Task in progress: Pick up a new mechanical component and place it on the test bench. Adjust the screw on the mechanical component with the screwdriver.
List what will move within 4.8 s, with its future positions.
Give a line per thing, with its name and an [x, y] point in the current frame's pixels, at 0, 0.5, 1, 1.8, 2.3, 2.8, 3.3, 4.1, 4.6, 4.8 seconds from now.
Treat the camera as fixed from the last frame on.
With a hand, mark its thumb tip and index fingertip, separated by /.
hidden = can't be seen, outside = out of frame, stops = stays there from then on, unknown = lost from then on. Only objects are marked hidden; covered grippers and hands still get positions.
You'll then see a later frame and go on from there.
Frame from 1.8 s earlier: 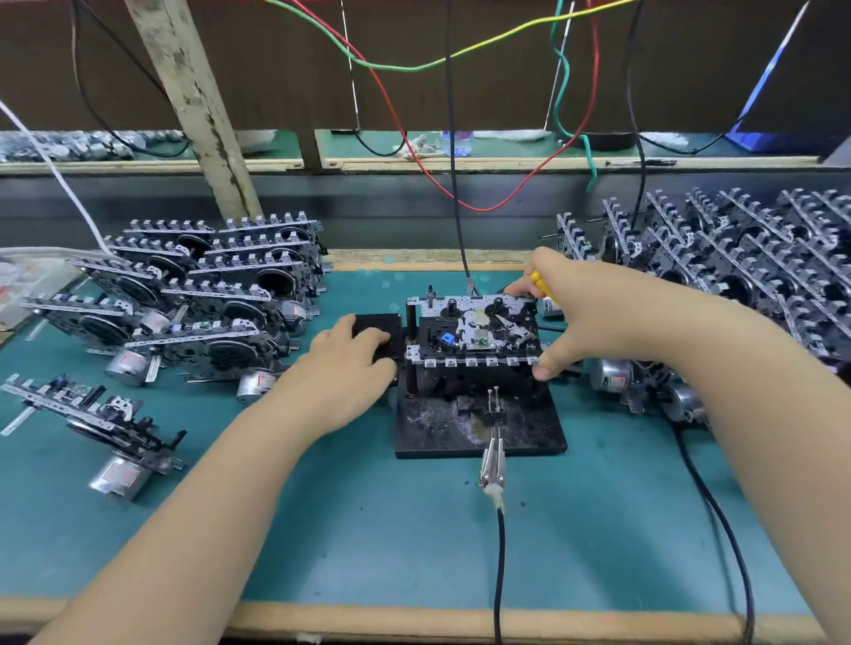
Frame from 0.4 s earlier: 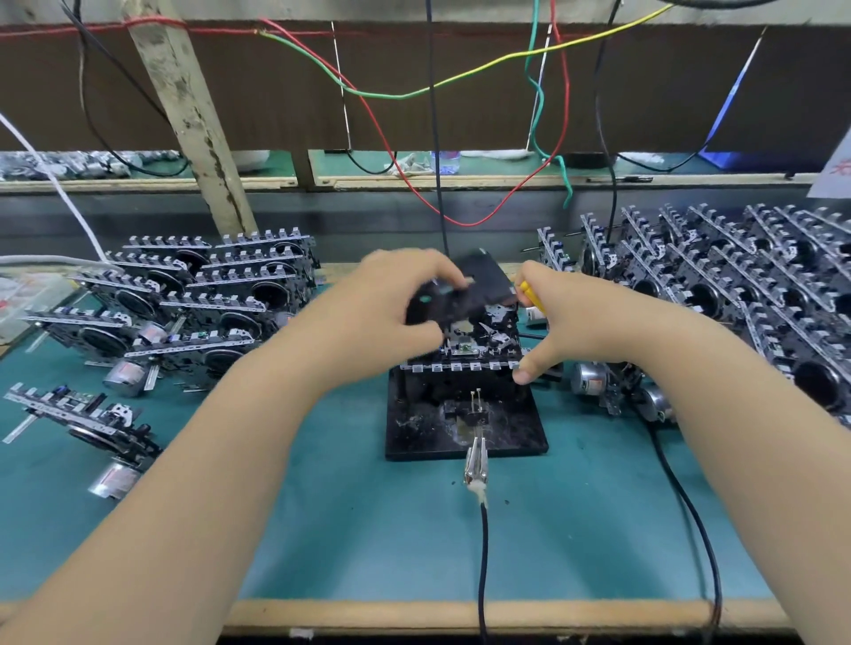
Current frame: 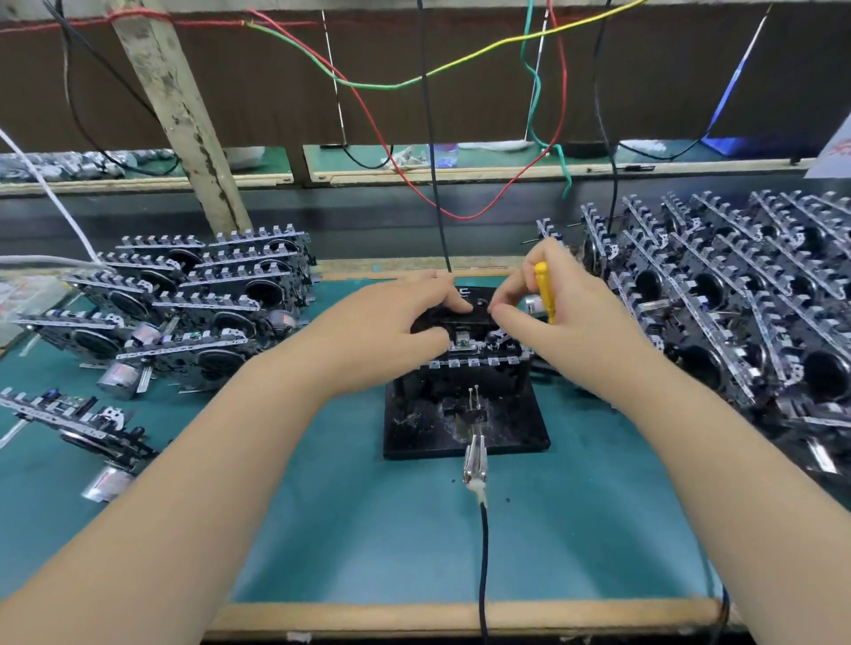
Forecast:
yellow-handled screwdriver: [545, 290] [547, 290] [553, 289] [558, 317] [573, 350] [551, 312] [528, 328] stops
metal test probe with black cable: [475, 464] [475, 464] [475, 464] [471, 400] [470, 393] [467, 393] [465, 392] stops
left hand: [443, 336]/[471, 308] [442, 363]/[463, 312] [441, 357]/[455, 321] [479, 405]/[464, 340] [483, 391]/[462, 321] [483, 394]/[458, 324] [478, 396]/[458, 325] stops
right hand: [499, 307]/[531, 290] [504, 286]/[532, 295] [515, 273]/[528, 296] [513, 306]/[539, 319] [547, 367]/[544, 345] [529, 308]/[495, 292] [497, 364]/[491, 305] [497, 361]/[502, 312] stops

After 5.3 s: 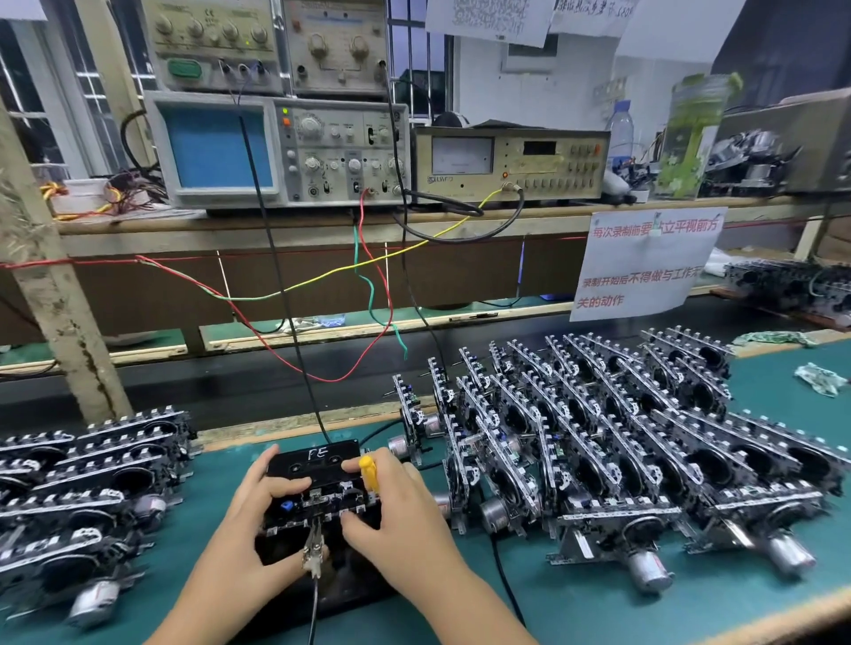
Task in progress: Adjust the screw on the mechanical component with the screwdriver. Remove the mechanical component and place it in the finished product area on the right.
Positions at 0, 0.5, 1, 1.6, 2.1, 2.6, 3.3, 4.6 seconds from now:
yellow-handled screwdriver: [368, 475] [383, 474] [385, 472] [358, 442] [400, 357] [388, 365] [248, 443] [343, 448]
black cassette tape marked FE: [316, 465] [320, 471] [238, 441] [221, 535] [205, 531] [184, 525] stops
metal cassette deck mechanism: [320, 504] [320, 504] [317, 491] [308, 479] [363, 410] [371, 429] [333, 421] [333, 421]
metal cassette deck mechanism: [53, 572] [53, 572] [53, 572] [53, 572] [53, 572] [53, 572] [63, 566] [306, 499]
metal test probe with black cable: [314, 549] [322, 621] stops
left hand: [327, 557]/[314, 483] [335, 484]/[307, 458] [232, 426]/[227, 421] [232, 536]/[247, 500] [337, 374]/[355, 380] [352, 374]/[364, 391] [97, 531]/[79, 509] [275, 556]/[272, 430]
right hand: [342, 507]/[350, 474] [354, 517]/[358, 447] [345, 520]/[357, 462] [332, 488]/[336, 464] [360, 388]/[389, 373] [367, 399]/[390, 379] [226, 479]/[237, 467] [337, 529]/[332, 469]

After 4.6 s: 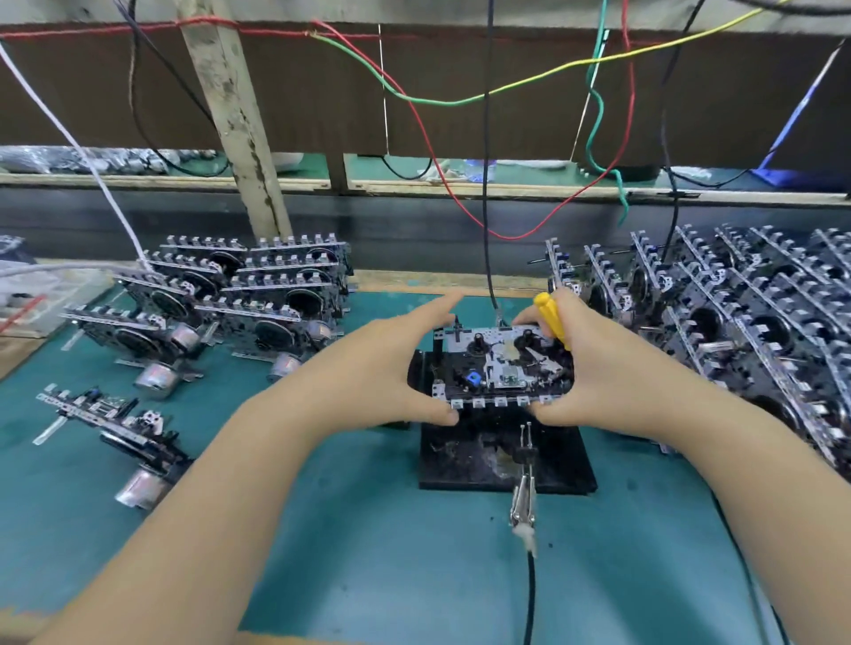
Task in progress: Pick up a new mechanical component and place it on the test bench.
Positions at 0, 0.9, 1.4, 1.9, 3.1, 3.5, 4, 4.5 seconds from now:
yellow-handled screwdriver: [553, 321] [585, 298] [582, 309] [586, 313] [602, 321] [605, 328] [612, 342] [621, 358]
black cassette tape marked FE: [412, 386] [412, 386] [407, 385] [387, 360] [537, 350] [529, 357] [519, 345] [542, 289]
metal cassette deck mechanism: [499, 368] [507, 361] [504, 363] [505, 364] [516, 377] stops
metal test probe with black cable: [524, 507] [524, 507] [524, 507] [524, 507] [524, 507] [524, 507] [520, 430] [521, 422]
left hand: [458, 419]/[462, 280] [451, 410]/[452, 302] [443, 418]/[393, 333] [381, 366]/[370, 331] [482, 394]/[511, 335] [517, 476]/[514, 355] [516, 427]/[510, 359] [540, 424]/[519, 344]
right hand: [527, 410]/[540, 343] [561, 409]/[573, 317] [561, 413]/[556, 326] [558, 415]/[561, 332] [562, 326]/[571, 331] [564, 337]/[578, 342] [561, 357]/[574, 350] [549, 367]/[548, 356]

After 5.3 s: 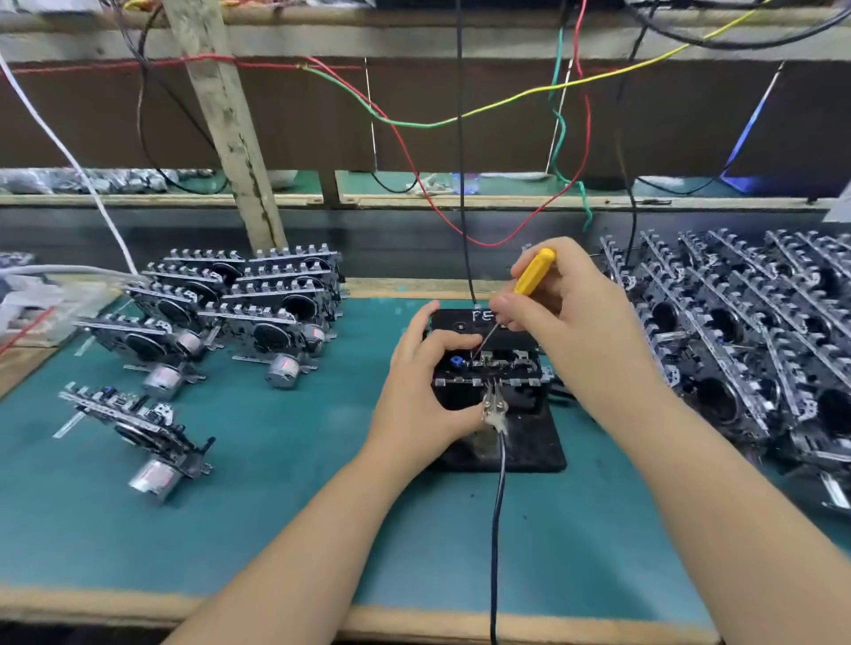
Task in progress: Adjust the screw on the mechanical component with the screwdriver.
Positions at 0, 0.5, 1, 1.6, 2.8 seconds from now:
yellow-handled screwdriver: [527, 285] [521, 280] [525, 276] [531, 274] [515, 266]
right hand: [498, 299]/[514, 281] [497, 290]/[519, 285] [498, 288]/[522, 282] [503, 285]/[528, 280] [494, 274]/[509, 251]

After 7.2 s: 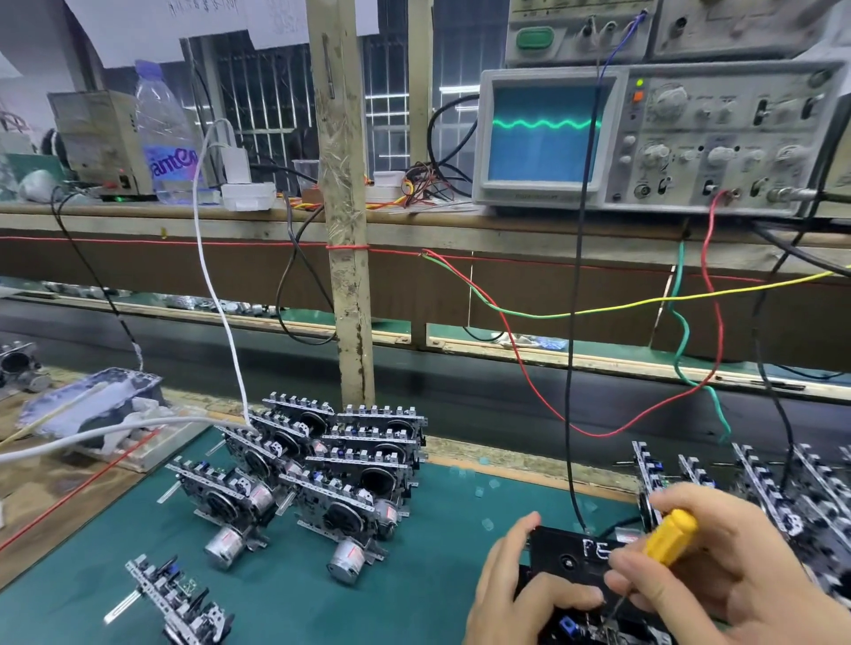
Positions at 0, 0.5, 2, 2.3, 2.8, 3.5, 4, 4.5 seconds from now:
yellow-handled screwdriver: [660, 551] [640, 529] [717, 641] outside outside outside outside outside
black cassette tape marked FE: [592, 565] [593, 570] [603, 575] [611, 578] [626, 594] [623, 592] [624, 593] [613, 580]
left hand: [617, 637]/[603, 561] outside/[609, 602] outside/[604, 606] outside/[606, 601] outside/[614, 609] outside/[602, 588] outside/[607, 597] [624, 624]/[603, 542]
right hand: [609, 561]/[604, 520] [624, 523]/[605, 484] [668, 615]/[649, 600] outside/[656, 603] outside/[675, 617] outside/[678, 620] outside/[678, 616] outside/[689, 622]

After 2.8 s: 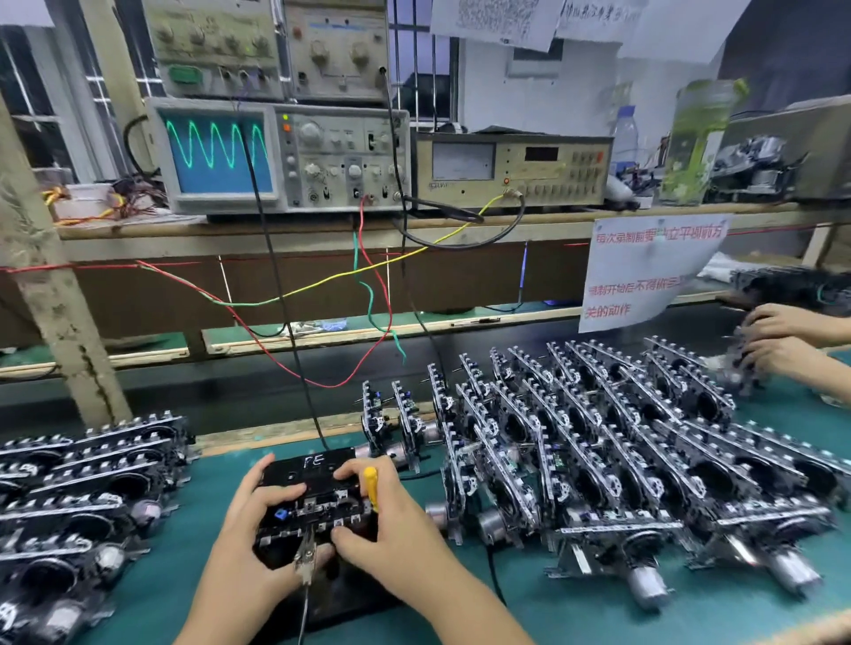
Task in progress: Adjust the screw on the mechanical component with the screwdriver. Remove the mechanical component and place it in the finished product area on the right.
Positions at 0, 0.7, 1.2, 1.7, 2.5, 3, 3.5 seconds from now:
yellow-handled screwdriver: [372, 488] [372, 488] [374, 485] [372, 489] [325, 491] [560, 320] [827, 329]
metal cassette deck mechanism: [315, 516] [315, 516] [315, 516] [315, 516] [299, 506] [489, 362] [773, 367]
metal test probe with black cable: [306, 556] [306, 555] [307, 553] [311, 633] stops
left hand: [336, 570]/[313, 490] [333, 559]/[308, 482] [318, 566]/[309, 485] [323, 497]/[311, 453] unknown
right hand: [333, 530]/[337, 475] [335, 525]/[342, 477] [336, 521]/[341, 475] [332, 540]/[350, 475] [338, 513]/[339, 487] [497, 361]/[536, 336] [779, 373]/[810, 350]

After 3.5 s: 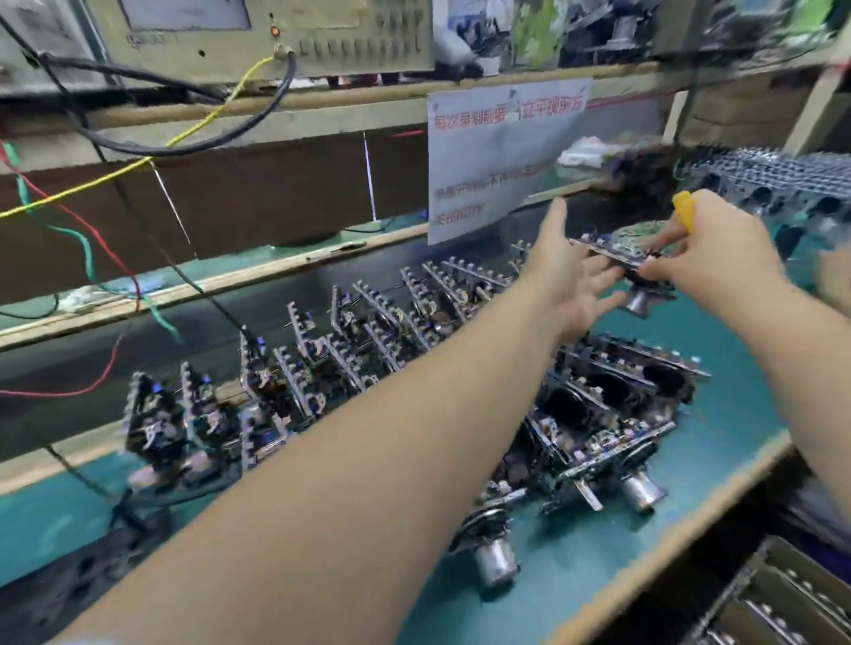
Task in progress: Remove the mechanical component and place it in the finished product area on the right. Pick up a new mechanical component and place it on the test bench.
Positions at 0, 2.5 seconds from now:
yellow-handled screwdriver: [685, 211] outside
left hand: [563, 196]/[601, 245] outside
right hand: [637, 271]/[667, 240] outside

